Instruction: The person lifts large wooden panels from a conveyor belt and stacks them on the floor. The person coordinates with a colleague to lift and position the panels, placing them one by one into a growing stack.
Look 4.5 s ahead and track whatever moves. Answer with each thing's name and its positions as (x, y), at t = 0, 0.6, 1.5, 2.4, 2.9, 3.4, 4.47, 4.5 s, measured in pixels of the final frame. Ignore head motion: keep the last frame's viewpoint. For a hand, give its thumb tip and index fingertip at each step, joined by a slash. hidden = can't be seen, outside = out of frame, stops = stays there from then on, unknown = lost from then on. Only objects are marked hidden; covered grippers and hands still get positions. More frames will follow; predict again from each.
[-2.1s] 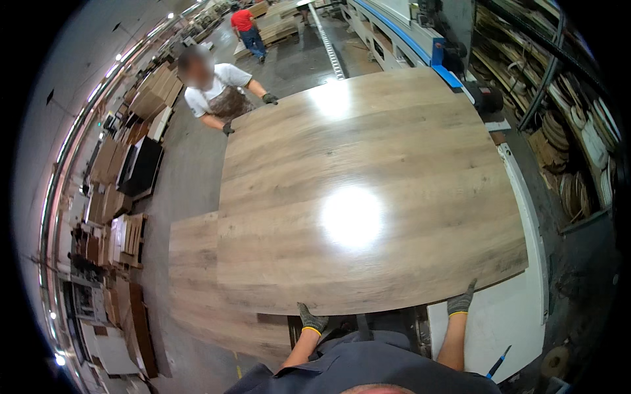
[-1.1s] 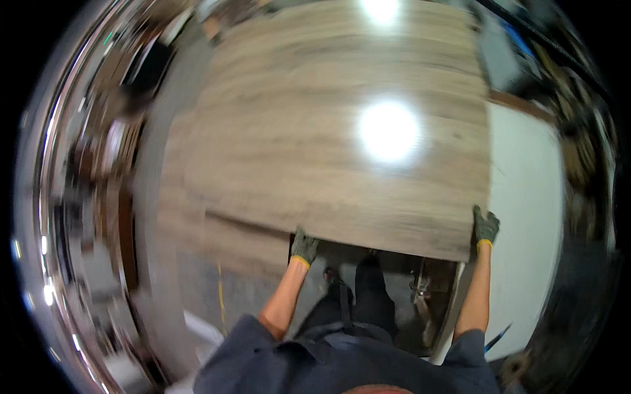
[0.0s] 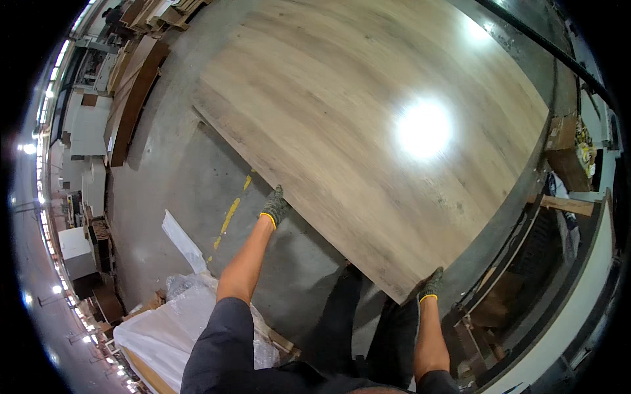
large wood-grain panel: (370, 113) (355, 116) (341, 106) (340, 77) stops
left hand: (281, 188)/(288, 190) (308, 214)/(318, 217) (282, 199)/(292, 203) (397, 294)/(397, 286) (452, 264)/(441, 249) (360, 269)/(356, 267) (428, 210)/(424, 208) (435, 208)/(430, 206)
right hand: (442, 268)/(439, 269) (401, 246)/(406, 251) (367, 236)/(378, 228) (438, 325)/(436, 324) (449, 307)/(446, 307) (479, 284)/(470, 283) (489, 313)/(483, 312) (490, 311)/(483, 310)

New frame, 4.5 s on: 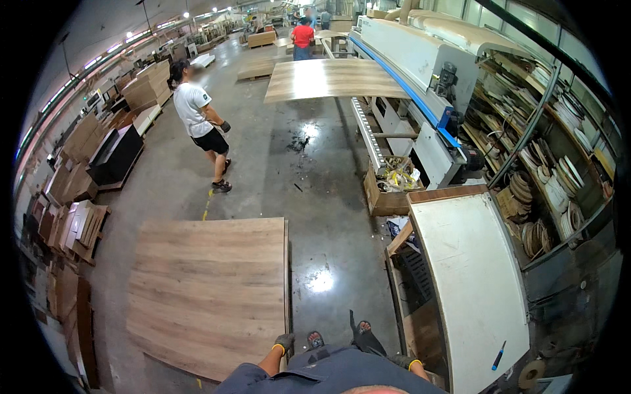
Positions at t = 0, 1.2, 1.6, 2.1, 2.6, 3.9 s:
large wood-grain panel: (333, 78) (333, 78) (333, 78) (333, 78) (333, 78) (388, 163)
left hand: (294, 338)/(293, 339) (309, 341)/(306, 338) (324, 329)/(319, 330) (313, 340)/(309, 338) (307, 303)/(310, 306) (304, 228)/(310, 234)
right hand: (393, 355)/(395, 356) (432, 295)/(449, 283) (432, 297)/(450, 283) (432, 296)/(449, 284) (432, 297)/(449, 285) (469, 205)/(478, 205)

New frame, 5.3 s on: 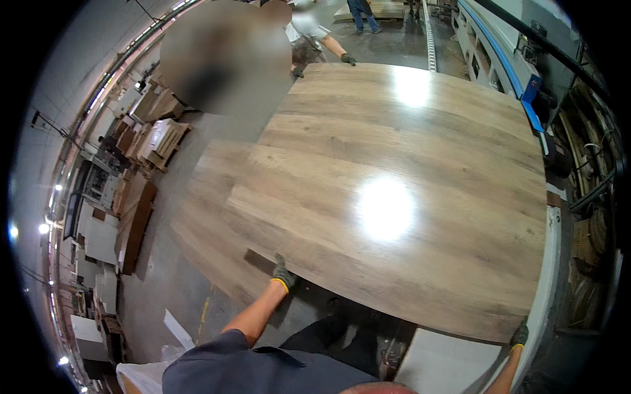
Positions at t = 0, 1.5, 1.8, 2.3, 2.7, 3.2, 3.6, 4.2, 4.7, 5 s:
large wood-grain panel: (389, 177) (249, 251) (241, 250) (248, 251) (242, 260) (245, 265) (244, 263) (240, 243) (238, 212) (238, 212)
left hand: (269, 259)/(281, 257) (195, 271)/(198, 274) (229, 287)/(217, 276) (230, 295)/(215, 284) (220, 297)/(208, 292) (234, 306)/(240, 311) (232, 303)/(238, 308) (233, 303)/(242, 303) (334, 343)/(338, 337) (352, 323)/(352, 314)
right hand: (518, 314)/(513, 316) (346, 334)/(349, 338) (315, 321)/(322, 325) (288, 328)/(295, 332) (265, 329)/(271, 334) (270, 326)/(272, 330) (270, 325)/(277, 326) (271, 324)/(278, 322) (344, 349)/(351, 345) (380, 344)/(382, 343)

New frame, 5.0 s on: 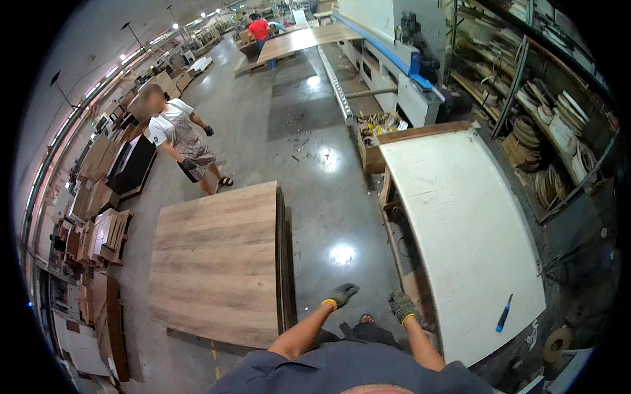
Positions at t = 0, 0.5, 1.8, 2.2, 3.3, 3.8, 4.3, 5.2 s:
left hand: (355, 291)/(352, 288) (286, 326)/(284, 329) (284, 278)/(282, 283) (292, 207)/(306, 207) (307, 203)/(314, 191) (308, 194)/(313, 191) (296, 199)/(297, 178) (325, 183)/(326, 169)
right hand: (387, 298)/(388, 297) (403, 282)/(395, 291) (380, 247)/(386, 248) (327, 224)/(326, 215) (298, 188)/(294, 199) (300, 192)/(293, 200) (296, 191)/(287, 192) (300, 184)/(298, 178)

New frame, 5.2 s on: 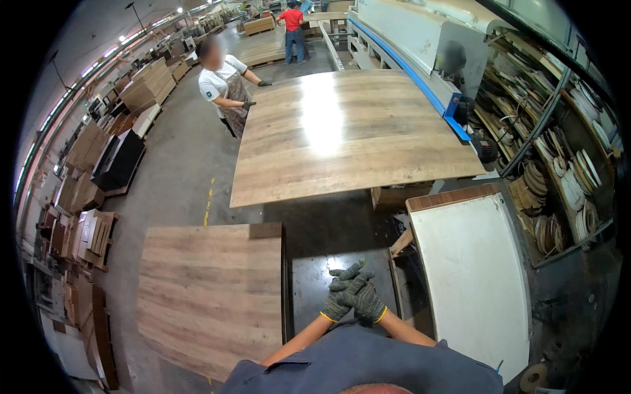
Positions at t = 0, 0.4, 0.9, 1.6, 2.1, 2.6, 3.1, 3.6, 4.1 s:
large wood-grain panel: (345, 128) (345, 128) (376, 157) (382, 184) (356, 225) (346, 256) (277, 302) (226, 324) (215, 320)
left hand: (364, 287)/(367, 270) (346, 243)/(336, 236) (294, 251)/(303, 251) (298, 301)/(311, 296) (303, 322)/(312, 316) (276, 345)/(287, 336) (278, 358)/(287, 355) (234, 364)/(243, 363) (204, 365)/(210, 368)
right hand: (339, 294)/(332, 277) (406, 248)/(406, 238) (458, 228)/(446, 224) (468, 272)/(455, 268) (471, 293)/(457, 289) (442, 321)/(430, 317) (397, 352)/(386, 350) (327, 379)/(315, 377) (282, 385)/(275, 385)

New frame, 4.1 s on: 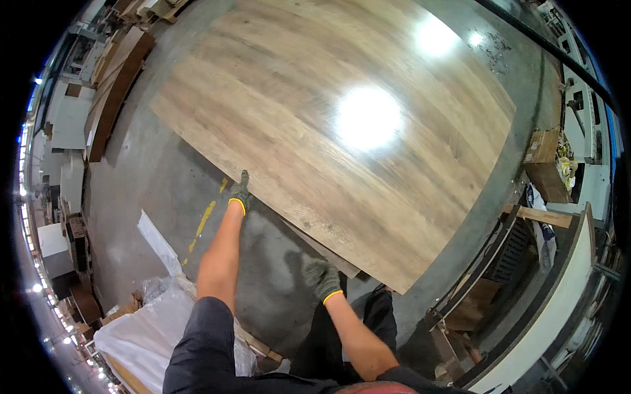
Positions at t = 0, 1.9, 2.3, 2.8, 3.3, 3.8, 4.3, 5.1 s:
large wood-grain panel: (340, 113) (329, 129) (327, 123) (325, 91) stops
left hand: (247, 171)/(248, 178) (296, 230)/(289, 220) (298, 219)/(284, 214) (359, 288)/(357, 280) (405, 295)/(407, 287) (411, 271)/(401, 265) (438, 243)/(431, 238) (436, 232)/(435, 230)
right hand: (341, 262)/(335, 259) (365, 261)/(372, 263) (362, 258)/(368, 257) (403, 290)/(405, 283) (493, 314)/(494, 307) (449, 314)/(446, 308) (491, 319)/(480, 318) (504, 305)/(492, 307)

